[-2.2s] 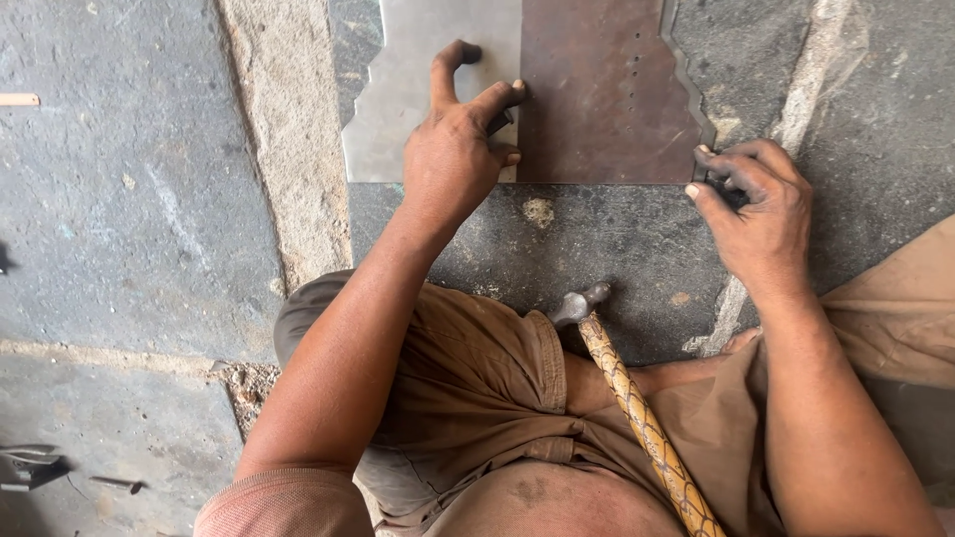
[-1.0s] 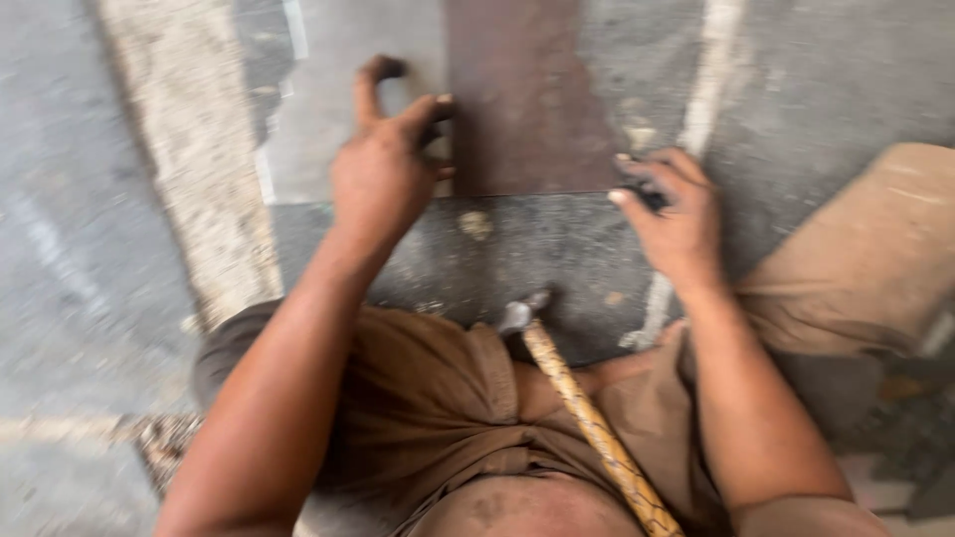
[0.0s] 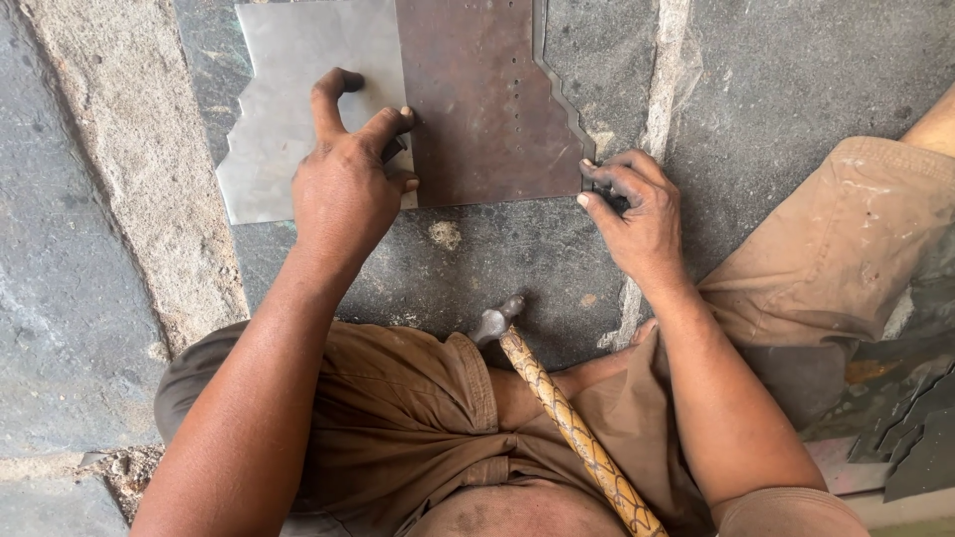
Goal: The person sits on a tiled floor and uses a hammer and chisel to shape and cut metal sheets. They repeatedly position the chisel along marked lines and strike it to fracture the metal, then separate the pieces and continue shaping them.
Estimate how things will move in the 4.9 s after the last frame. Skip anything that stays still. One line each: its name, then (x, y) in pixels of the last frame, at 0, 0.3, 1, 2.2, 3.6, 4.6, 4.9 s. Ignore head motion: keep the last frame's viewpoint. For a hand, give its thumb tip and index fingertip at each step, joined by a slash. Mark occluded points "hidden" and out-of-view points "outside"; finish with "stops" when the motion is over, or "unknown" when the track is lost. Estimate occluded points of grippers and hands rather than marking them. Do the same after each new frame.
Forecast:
ball-peen hammer with yellow patterned handle: (567, 421) (567, 421) (567, 421) outside (575, 485) (608, 430) (603, 426)
short steel punch chisel: (392, 148) (395, 146) (395, 148) hidden (380, 110) (475, 163) (474, 160)
left hand: (402, 177)/(406, 123) (391, 168)/(402, 117) (407, 172)/(404, 118) (422, 174)/(408, 105) (404, 109)/(389, 121) (502, 177)/(489, 161) (495, 175)/(480, 160)
right hand: (578, 198)/(584, 175) (581, 198)/(587, 170) (580, 198)/(589, 175) outside/(566, 492) (575, 516)/(564, 430) (603, 465)/(583, 374) (593, 455)/(579, 373)

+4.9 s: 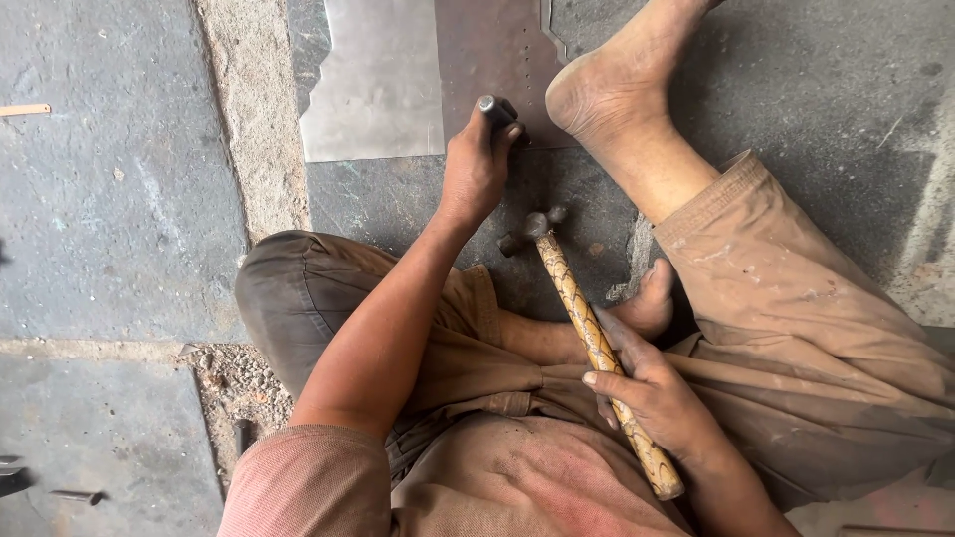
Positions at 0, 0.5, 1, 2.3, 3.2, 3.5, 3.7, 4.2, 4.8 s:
ball-peen hammer with yellow patterned handle: (598, 349) (685, 266) (610, 225) outside (670, 152) (724, 112) (856, 127) (647, 158) (728, 102)
short steel punch chisel: (495, 113) (505, 112) (537, 120) (515, 69) (504, 49) (511, 52) (517, 55) (501, 45) (493, 45)
left hand: (513, 125)/(501, 114) (518, 127)/(510, 116) (526, 140)/(528, 105) (526, 85)/(514, 72) (517, 63)/(507, 55) (521, 67)/(511, 53) (523, 70)/(511, 44) (516, 61)/(508, 49) (510, 58)/(498, 53)
right hand: (590, 380)/(586, 314) (651, 371)/(715, 296) (633, 295)/(650, 229) (758, 297)/(810, 258) (650, 239)/(692, 155) (668, 245)/(722, 168) (690, 251)/(746, 194) (648, 238)/(683, 156) (669, 231)/(728, 155)

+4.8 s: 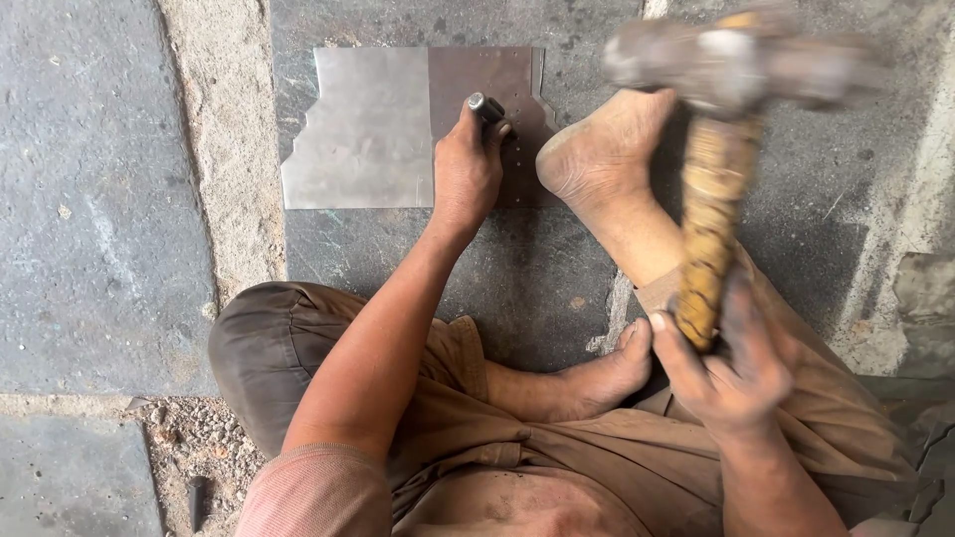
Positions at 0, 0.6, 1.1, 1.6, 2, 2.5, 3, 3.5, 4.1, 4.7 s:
ball-peen hammer with yellow patterned handle: (715, 201) (614, 228) (628, 222) (744, 220) (607, 204) (624, 206) (632, 198) (743, 198) (755, 190) (629, 201)
short steel punch chisel: (485, 109) (520, 120) (491, 87) (500, 93) (524, 103) (486, 78) (489, 80) (525, 84) (503, 79) (486, 65)
left hand: (501, 122)/(489, 116) (511, 133)/(509, 108) (503, 103)/(492, 94) (509, 107)/(498, 97) (517, 125)/(516, 90) (501, 93)/(488, 82) (506, 93)/(490, 85) (514, 107)/(508, 68) (512, 97)/(499, 71) (503, 81)/(493, 71)
right hand: (661, 316)/(718, 255) (622, 292)/(651, 225) (624, 301)/(663, 230) (664, 322)/(734, 266) (622, 282)/(647, 214) (617, 284)/(657, 213) (625, 302)/(671, 232) (656, 323)/(737, 257) (659, 318)/(749, 259) (623, 281)/(659, 207)

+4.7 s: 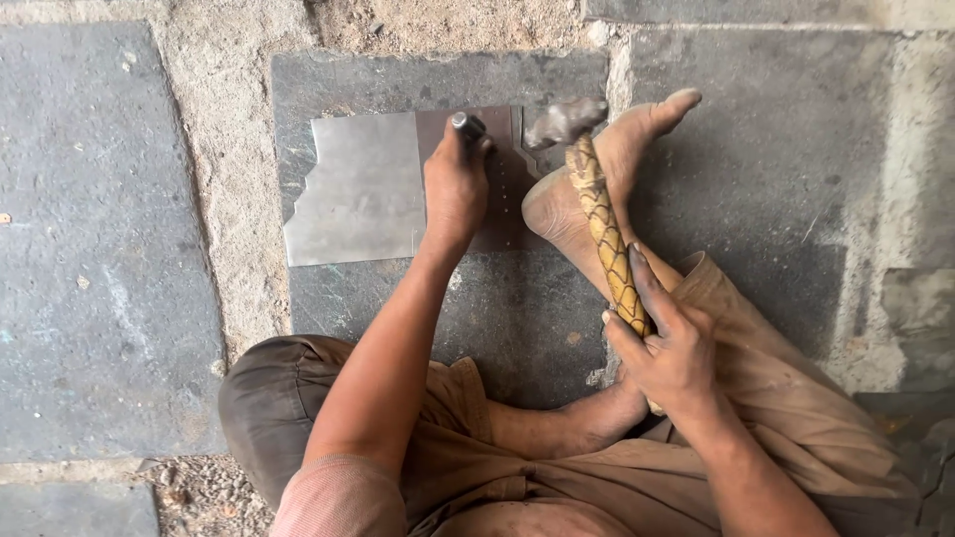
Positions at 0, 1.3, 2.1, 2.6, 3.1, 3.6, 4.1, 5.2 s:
ball-peen hammer with yellow patterned handle: (609, 243) (624, 207) (923, 271) (613, 274) (570, 400) (573, 381) (558, 470) (563, 451)
short steel punch chisel: (469, 127) (469, 107) (469, 81) (461, 72) (348, 65) (295, 214) (326, 212) (426, 177)
rust-brown metal template with scalloped edge: (477, 180) (477, 180) (477, 180) (477, 180) (477, 180) (477, 180) (532, 189) (621, 160)
wide gray metal sheet with scalloped edges: (415, 185) (415, 185) (415, 185) (415, 185) (415, 185) (400, 189) (463, 206) (533, 171)
left hand: (486, 140)/(476, 132) (480, 118)/(474, 109) (482, 97)/(469, 91) (473, 72)/(458, 55) (378, 14)/(394, 24) (297, 227)/(299, 222) (349, 220)/(342, 218) (443, 195)/(432, 177)
right hand: (611, 318)/(637, 247) (622, 286)/(654, 212) (744, 291)/(796, 250) (614, 335)/(628, 271) (526, 238)/(567, 177) (519, 270)/(559, 216) outside/(554, 499) (560, 244)/(589, 186)

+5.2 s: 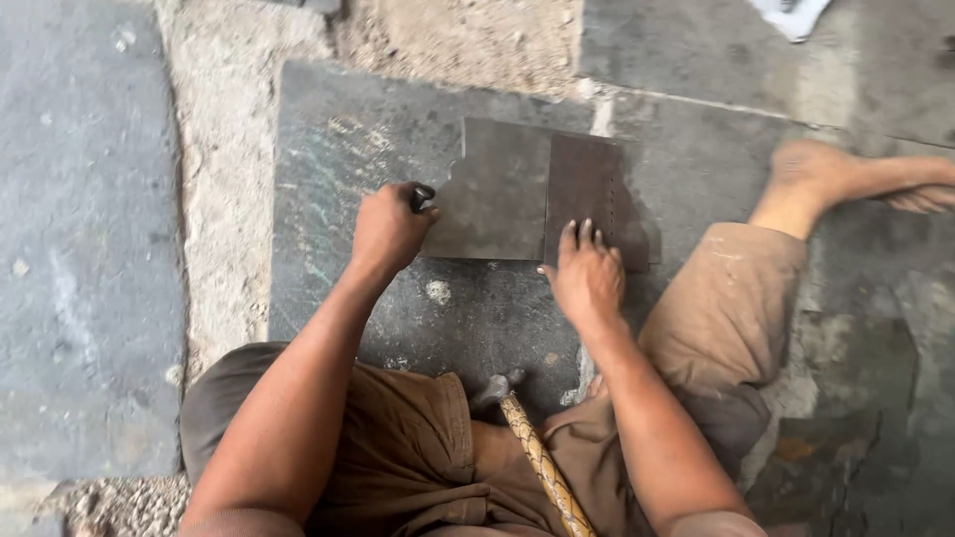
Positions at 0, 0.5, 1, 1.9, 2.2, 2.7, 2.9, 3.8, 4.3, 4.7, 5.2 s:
short steel punch chisel: (421, 195) (397, 195) (399, 203) (415, 220) (420, 226) (416, 231) (413, 234) (410, 242) stops
rust-brown metal template with scalloped edge: (594, 201) (572, 213) (477, 206) (489, 202) stops
wide gray metal sheet with scalloped edges: (543, 194) (522, 216) (522, 216) (540, 197) (543, 197) (535, 196) (533, 198) (534, 203) stops
left hand: (436, 214)/(425, 197) (403, 204)/(395, 203) (389, 218)/(387, 209) (405, 236)/(406, 213) (398, 225)/(400, 208) (413, 237)/(404, 240) (391, 233)/(406, 232) (388, 233)/(399, 233) (387, 235)/(399, 243) stops
right hand: (538, 271)/(569, 221) (630, 245)/(626, 239) (516, 289)/(544, 247) (523, 284)/(533, 238) (525, 283)/(530, 237) (531, 282)/(534, 232) (533, 284)/(535, 234) (530, 283)/(528, 238) stops

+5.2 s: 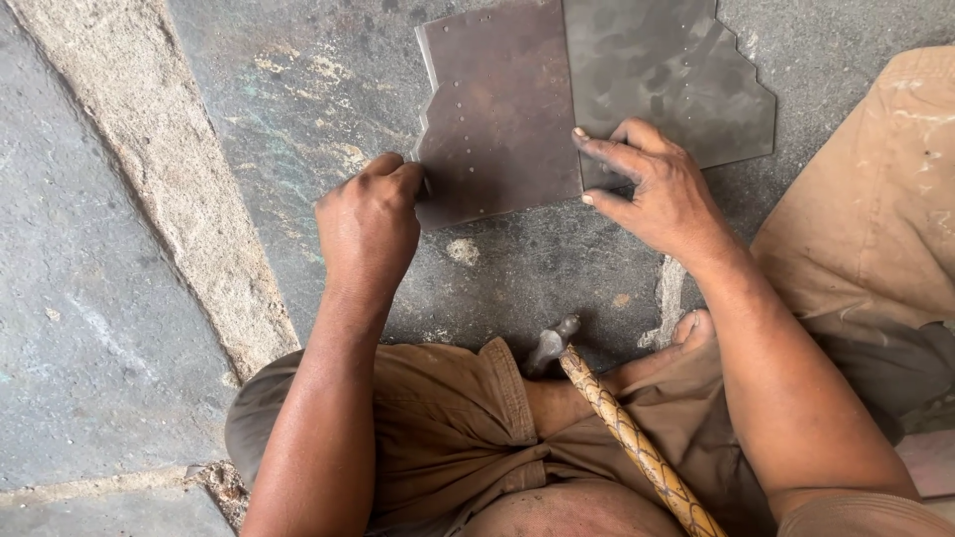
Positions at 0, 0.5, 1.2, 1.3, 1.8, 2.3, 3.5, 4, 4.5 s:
ball-peen hammer with yellow patterned handle: (631, 439) (631, 439) (631, 439) (631, 439) (631, 439) (631, 439) (631, 439) (654, 484) (631, 513)
left hand: (382, 176)/(407, 187) (380, 180)/(408, 187) (394, 177)/(408, 187) (394, 178)/(409, 186) (386, 178)/(410, 177) (376, 178)/(409, 181) (439, 148)/(435, 154) (450, 138)/(457, 140) (449, 142)/(454, 142)
right hand: (587, 200)/(577, 142) (586, 202)/(576, 143) (590, 200)/(586, 147) (588, 199)/(586, 146) (586, 201)/(585, 148) (585, 202)/(582, 148) (603, 246)/(636, 175) (664, 535)/(644, 439) outside/(621, 483)

